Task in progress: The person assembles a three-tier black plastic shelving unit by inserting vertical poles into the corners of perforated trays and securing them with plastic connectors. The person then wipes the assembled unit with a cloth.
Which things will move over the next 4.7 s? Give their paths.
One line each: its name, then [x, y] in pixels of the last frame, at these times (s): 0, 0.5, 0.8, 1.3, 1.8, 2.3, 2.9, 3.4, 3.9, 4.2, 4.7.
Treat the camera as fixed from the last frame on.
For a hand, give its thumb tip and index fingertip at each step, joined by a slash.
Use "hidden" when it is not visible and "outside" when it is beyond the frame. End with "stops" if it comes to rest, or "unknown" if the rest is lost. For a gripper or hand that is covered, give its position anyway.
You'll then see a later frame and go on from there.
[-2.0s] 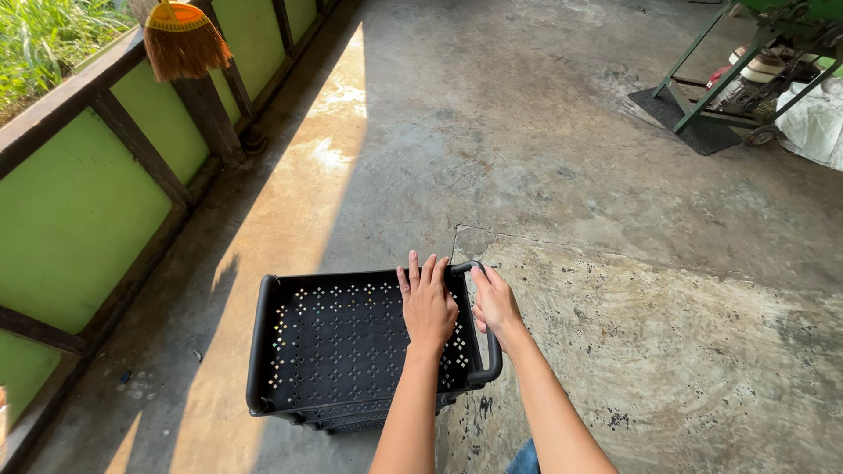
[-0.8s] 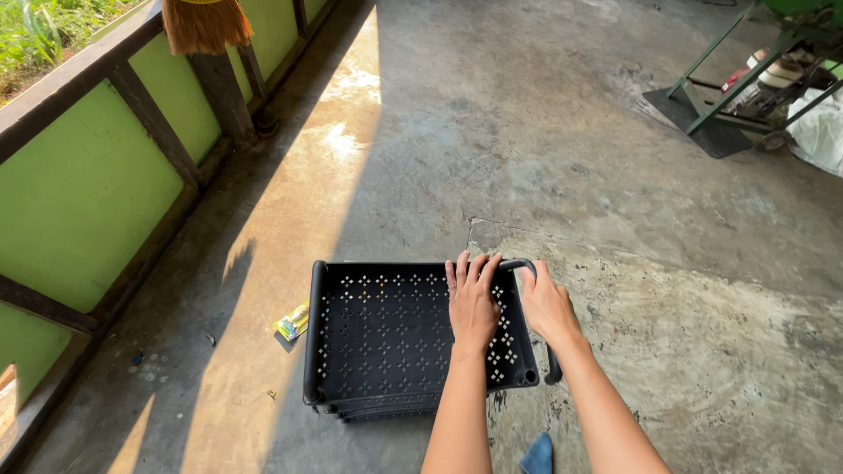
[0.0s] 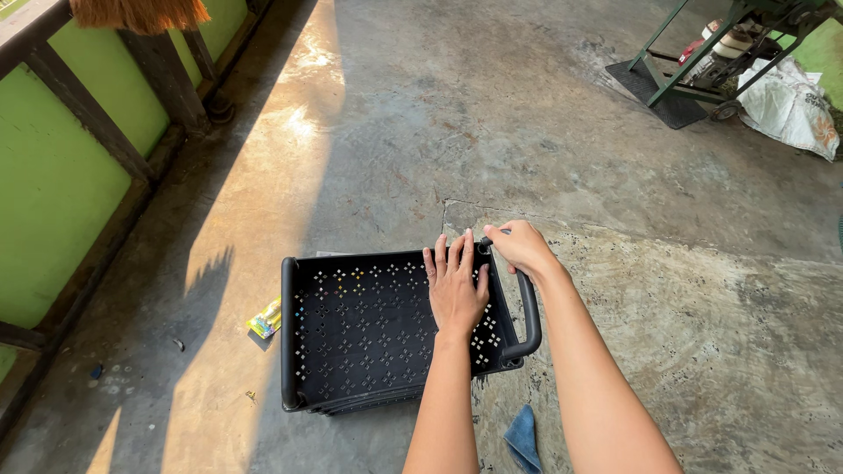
black plastic shelving unit: [393, 329] [396, 329] [395, 328] [389, 327] [380, 329] [378, 330] [376, 331] [385, 335] stops
black U-shaped shelf handle: [529, 303] [511, 307] [508, 307] [506, 304] [510, 295] [513, 296] [510, 295] [512, 309] [513, 313] [507, 313] [520, 315]
left hand: [487, 267]/[467, 231] [483, 270]/[467, 230] [478, 267]/[465, 230] [482, 269]/[468, 232] [485, 271]/[471, 234] [485, 270]/[473, 237] [485, 273]/[480, 237] [496, 259]/[488, 245] [504, 247]/[487, 227] [497, 257]/[482, 239] [509, 254]/[490, 236]
right hand: [488, 228]/[497, 237] [483, 239]/[493, 249] [476, 243]/[491, 253] [492, 271]/[510, 262] [499, 276]/[496, 290] [502, 274]/[496, 289] [500, 274]/[501, 294] [504, 272]/[498, 267] [502, 238]/[476, 261] [499, 246]/[486, 269] [513, 250]/[503, 253]

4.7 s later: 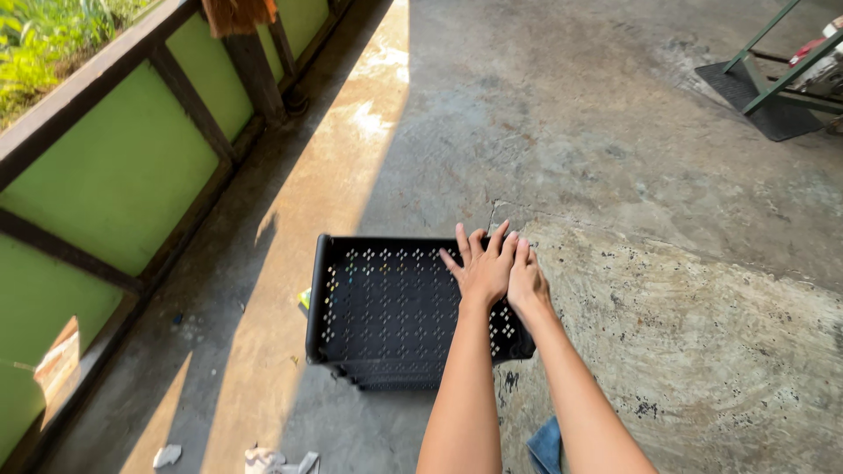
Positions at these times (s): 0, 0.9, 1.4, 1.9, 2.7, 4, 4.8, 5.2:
black plastic shelving unit: [411, 308] [437, 298] [437, 298] [437, 298] [405, 291] [197, 345] [164, 358] [156, 372]
black U-shaped shelf handle: [522, 303] [446, 329] hidden hidden hidden hidden hidden hidden
left hand: [515, 242]/[504, 226] [191, 343]/[188, 323] [257, 367]/[252, 353] [305, 329]/[304, 322] [358, 342]/[329, 347] [181, 420]/[174, 416] [158, 438]/[152, 438] [176, 418]/[176, 439]
right hand: [525, 241]/[521, 246] [228, 337]/[232, 319] [284, 354]/[292, 341] [322, 347]/[318, 344] [435, 360]/[465, 367] [291, 343]/[296, 331] [266, 350]/[270, 337] [257, 355]/[264, 343]

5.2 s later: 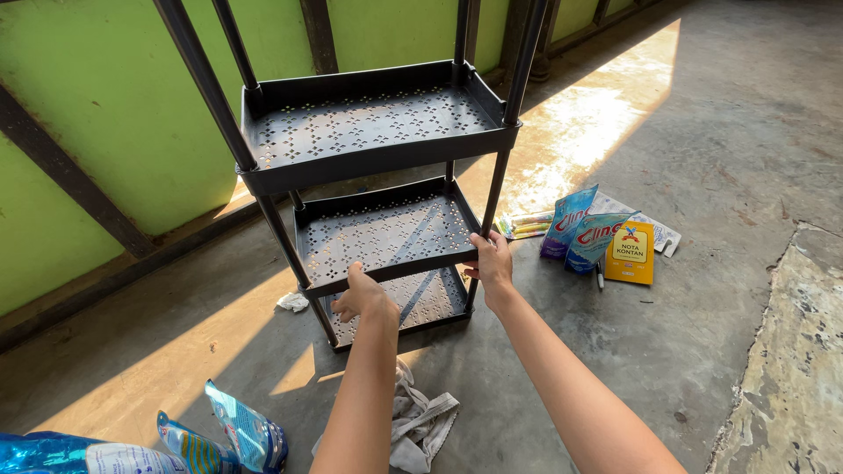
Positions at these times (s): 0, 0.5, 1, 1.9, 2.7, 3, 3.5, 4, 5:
blue Cling refill pouch: [593, 242] [593, 242] [593, 242] [582, 290] [453, 298] [427, 308] [444, 307] [499, 348] [532, 326]
light grey cloth: [416, 421] [416, 421] [416, 421] [416, 421] [394, 415] [364, 432] [488, 344] [493, 287] [560, 298]
left hand: [356, 263]/[336, 301] [443, 258]/[440, 264] [546, 274]/[550, 269] [589, 275]/[565, 242] [433, 285]/[437, 266] [401, 295]/[410, 278] [427, 298]/[443, 298] [477, 304]/[504, 301] [514, 289]/[539, 283]
right hand: [473, 237]/[479, 234] [501, 243]/[497, 238] [610, 256]/[614, 243] [596, 248]/[594, 249] [439, 376]/[433, 359] [376, 444]/[364, 397] [493, 301]/[504, 294] [498, 302]/[494, 305] [560, 282]/[561, 286]

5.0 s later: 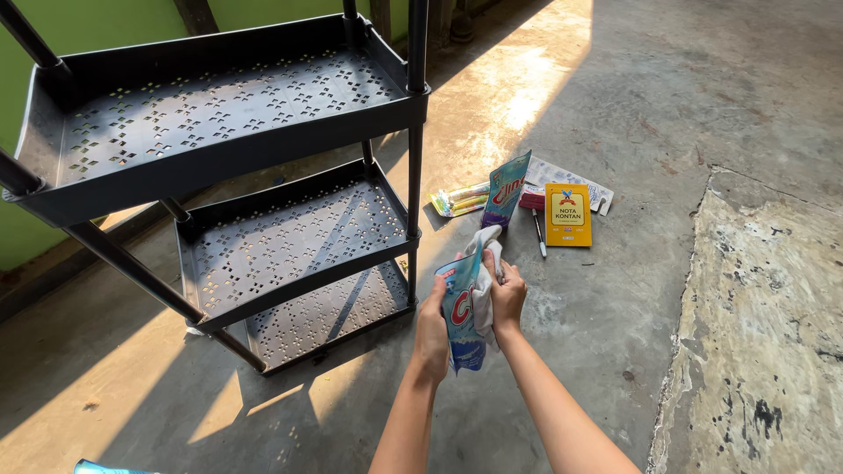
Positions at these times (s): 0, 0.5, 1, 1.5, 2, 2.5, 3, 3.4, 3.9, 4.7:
blue Cling refill pouch: [461, 311] [443, 306] [443, 266] [465, 261] [480, 272] [486, 280] [490, 282] [475, 312] [466, 314] [477, 312]
light grey cloth: [485, 279] [455, 255] [471, 311] [525, 301] [509, 301] [545, 301] [467, 260] [481, 288] [496, 310] [488, 242]
left hand: [436, 280]/[462, 267] [427, 263]/[458, 256] [405, 248]/[430, 236] [429, 228]/[459, 222] [442, 233]/[467, 212] [440, 230]/[467, 221] [443, 268]/[474, 260] [459, 278]/[479, 274] [449, 292]/[474, 289] [449, 277]/[478, 281]
right hand: [484, 260]/[486, 263] [448, 260]/[455, 246] [454, 342]/[450, 329] [536, 277]/[533, 287] [515, 259]/[510, 267] [535, 242]/[511, 246] [455, 269]/[453, 265] [458, 268]/[464, 262] [481, 247]/[483, 249] [484, 248]/[489, 246]

